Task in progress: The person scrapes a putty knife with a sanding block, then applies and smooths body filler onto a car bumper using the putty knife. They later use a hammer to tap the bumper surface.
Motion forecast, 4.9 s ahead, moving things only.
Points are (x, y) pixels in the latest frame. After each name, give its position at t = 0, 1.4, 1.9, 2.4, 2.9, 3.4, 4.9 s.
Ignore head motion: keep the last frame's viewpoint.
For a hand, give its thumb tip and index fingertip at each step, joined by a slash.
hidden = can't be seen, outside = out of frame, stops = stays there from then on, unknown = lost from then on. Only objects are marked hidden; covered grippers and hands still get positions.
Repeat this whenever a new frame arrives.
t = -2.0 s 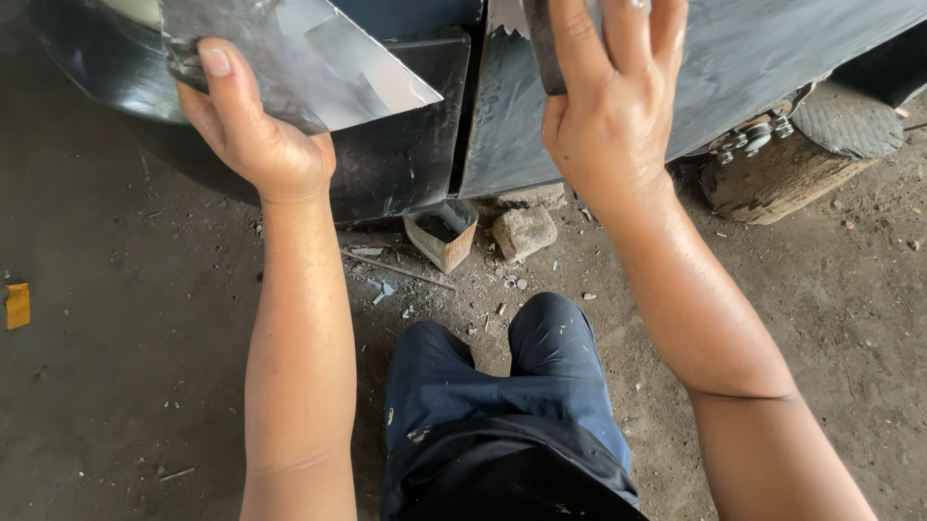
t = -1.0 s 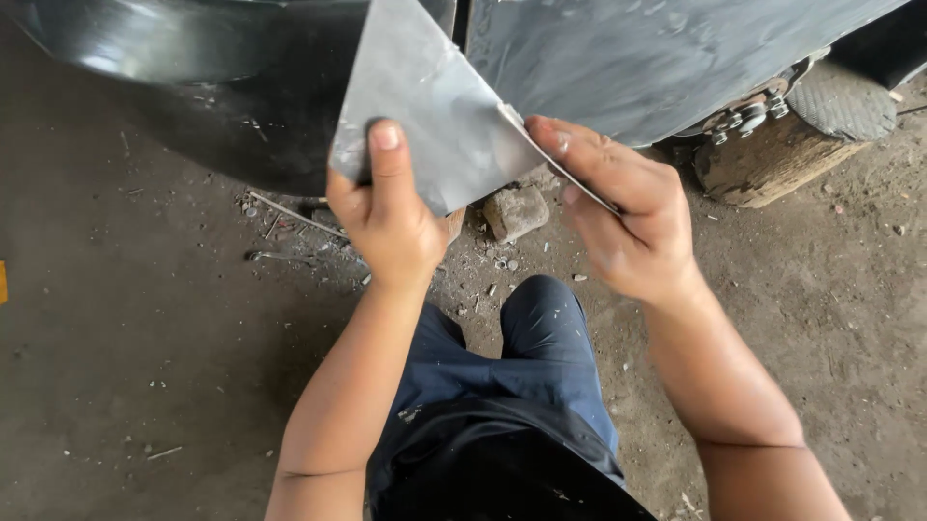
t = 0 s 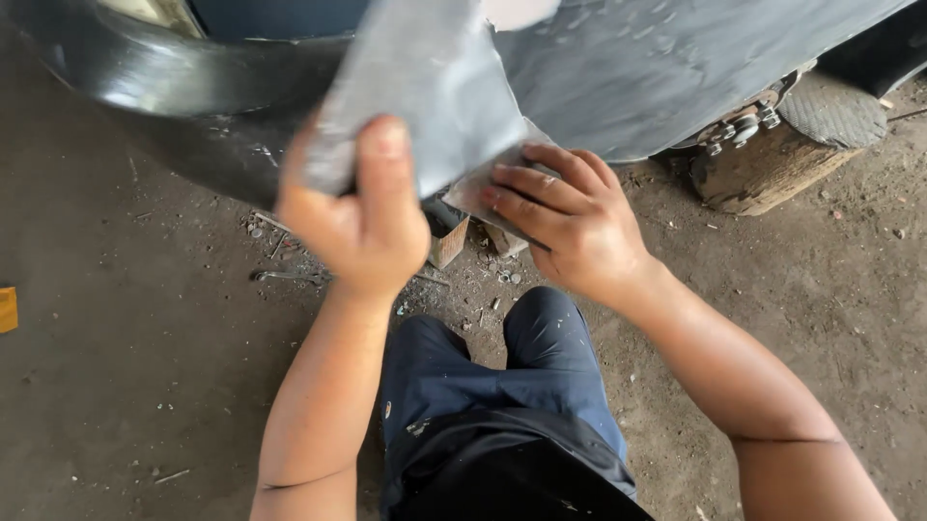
large triangular metal putty scraper: (420, 94) (331, 63) (336, 54) (334, 62) (333, 46) (336, 47) (318, 60)
small squarish metal putty spreader: (495, 182) hidden hidden outside hidden outside outside
left hand: (368, 123)/(373, 102) (280, 65)/(290, 54) (295, 70)/(306, 68) (292, 70)/(307, 77) (291, 54)/(307, 58) (293, 55)/(309, 49) (275, 71)/(285, 41)

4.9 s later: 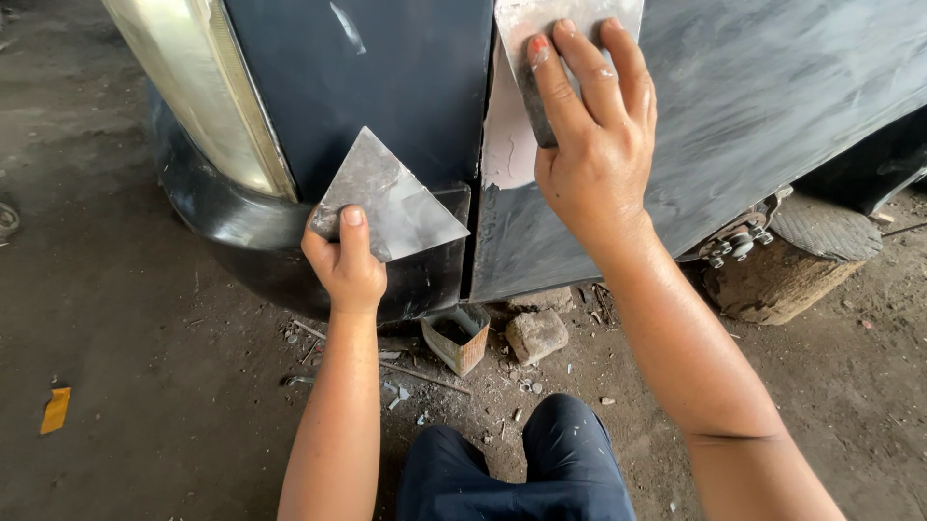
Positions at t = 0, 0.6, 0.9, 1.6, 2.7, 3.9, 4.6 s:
large triangular metal putty scraper: (382, 203) (382, 201) (383, 203) (378, 198) (478, 324) (421, 339) (413, 351)
small squarish metal putty spreader: (562, 51) (550, 115) (542, 147) (530, 210) (522, 353) (544, 251) (524, 254)
left hand: (352, 211)/(360, 191) (351, 212)/(359, 190) (351, 213)/(359, 190) (348, 216)/(349, 190) (463, 339)/(461, 315) (400, 369)/(395, 336) (388, 374)/(388, 343)
right hand: (579, 130)/(543, 58) (555, 183)/(526, 118) (548, 212)/(519, 153) (529, 254)/(505, 211) (531, 391)/(502, 374) (520, 302)/(519, 267) (504, 291)/(501, 255)

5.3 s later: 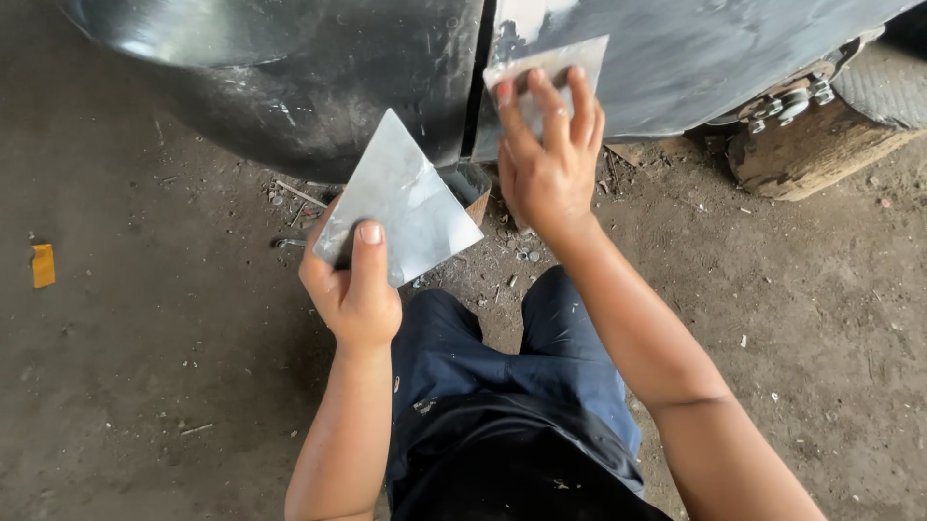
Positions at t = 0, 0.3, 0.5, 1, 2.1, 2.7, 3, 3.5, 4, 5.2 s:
large triangular metal putty scraper: (398, 203) (395, 197) (392, 196) (452, 199) hidden hidden hidden hidden hidden hidden
small squarish metal putty spreader: (545, 87) (559, 53) (545, 50) (522, 218) hidden hidden hidden hidden hidden hidden
left hand: (367, 229)/(369, 189) (371, 222)/(369, 192) (370, 219)/(368, 194) (430, 205)/(426, 176) unknown
right hand: (509, 134)/(506, 84) (538, 104)/(543, 25) (526, 110)/(513, 48) (540, 279)/(526, 229) unknown

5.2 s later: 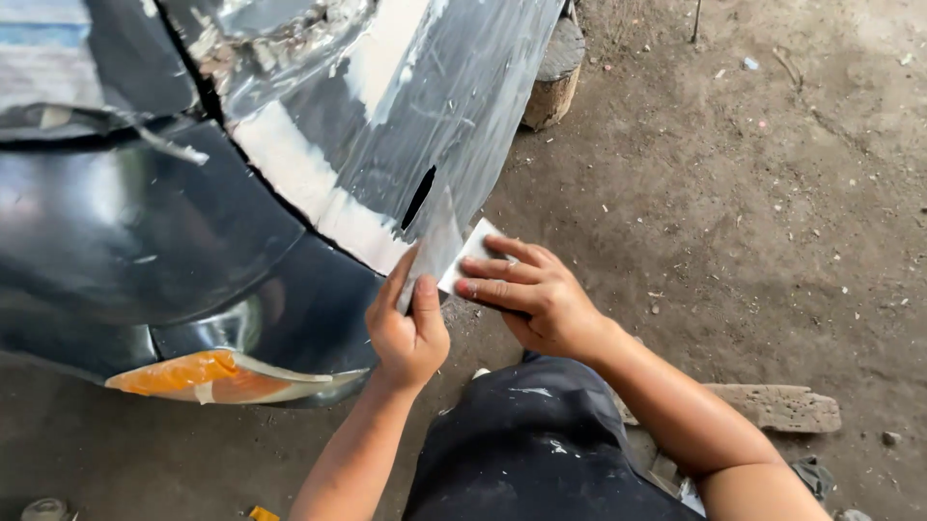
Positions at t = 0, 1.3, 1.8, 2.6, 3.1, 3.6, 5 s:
large triangular metal putty scraper: (433, 246) (589, 26) (586, 32) (441, 169) (490, 245) (479, 247) (415, 177)
small squarish metal putty spreader: (478, 260) (636, 107) (632, 113) (551, 17) outside outside outside
left hand: (428, 278)/(420, 246) (437, 88)/outside (471, 4)/outside (413, 196)/(412, 167) (449, 257)/(464, 236) (452, 262)/(462, 256) (409, 197)/(395, 186)
right hand: (494, 300)/(463, 285) (651, 121)/(622, 73) (640, 129)/(609, 82) (582, 12)/(537, 5) outside outside (469, 6)/outside

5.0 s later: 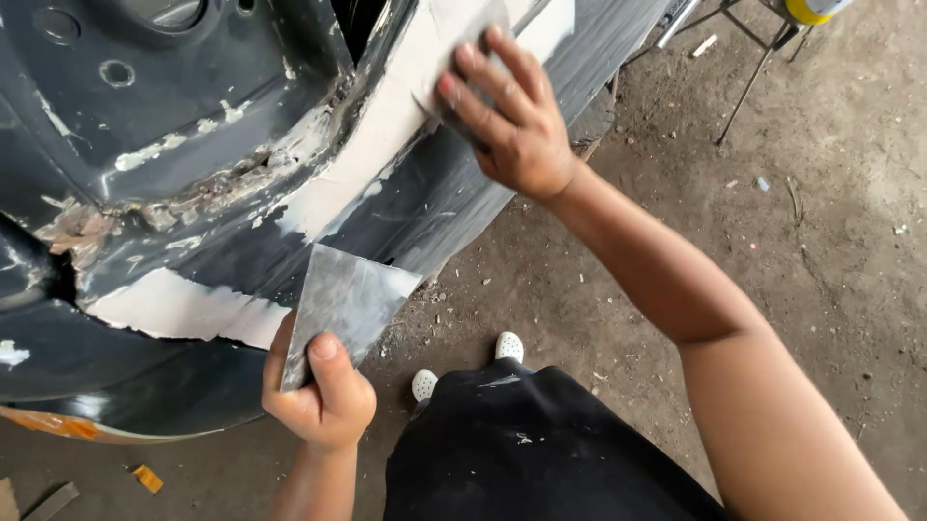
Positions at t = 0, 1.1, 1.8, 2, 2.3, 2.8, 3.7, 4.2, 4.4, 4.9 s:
large triangular metal putty scraper: (345, 304) (439, 238) (338, 297) (360, 277) (382, 254) (393, 247) (370, 484) outside outside outside
small squarish metal putty spreader: (463, 72) (480, 212) (456, 90) (466, 67) (473, 118) (529, 324) outside outside outside outside
left hand: (326, 333)/(323, 303) (405, 264)/(396, 232) (322, 328)/(308, 293) (343, 309)/(329, 273) (365, 280)/(342, 241) (364, 283)/(368, 227) (378, 464)/(411, 485) outside outside outside
right hand: (476, 112)/(446, 86) (495, 264)/(477, 233) (470, 121)/(436, 93) (483, 111)/(458, 64) (491, 161)/(456, 121) (510, 346)/(504, 303) outside outside outside outside

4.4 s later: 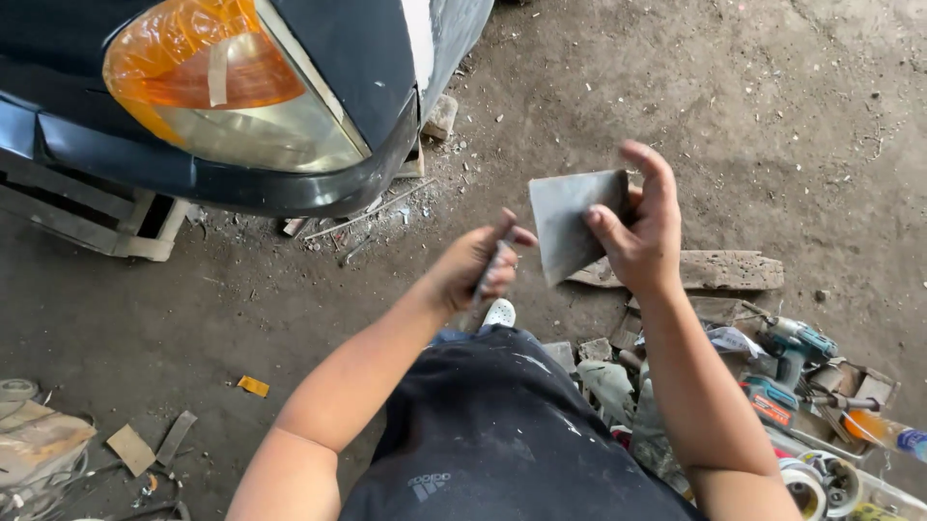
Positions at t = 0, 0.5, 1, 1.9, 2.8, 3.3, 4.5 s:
large triangular metal putty scraper: (492, 260) (440, 197) (340, 172) (432, 238) (440, 257) (497, 218) (535, 85)
small squarish metal putty spreader: (575, 220) (540, 188) (433, 266) (489, 232) (678, 212) (582, 249) (548, 151)
left hand: (496, 209)/(522, 238) (400, 186)/(428, 176) (323, 192)/(325, 149) (419, 235)/(430, 211) (456, 220)/(492, 241) (487, 216)/(482, 199) (549, 91)/(541, 83)
right hand: (575, 223)/(602, 172) (558, 206)/(585, 158) (437, 288)/(438, 246) (503, 234)/(539, 194) (703, 252)/(703, 247) (590, 257)/(596, 245) (549, 137)/(547, 119)

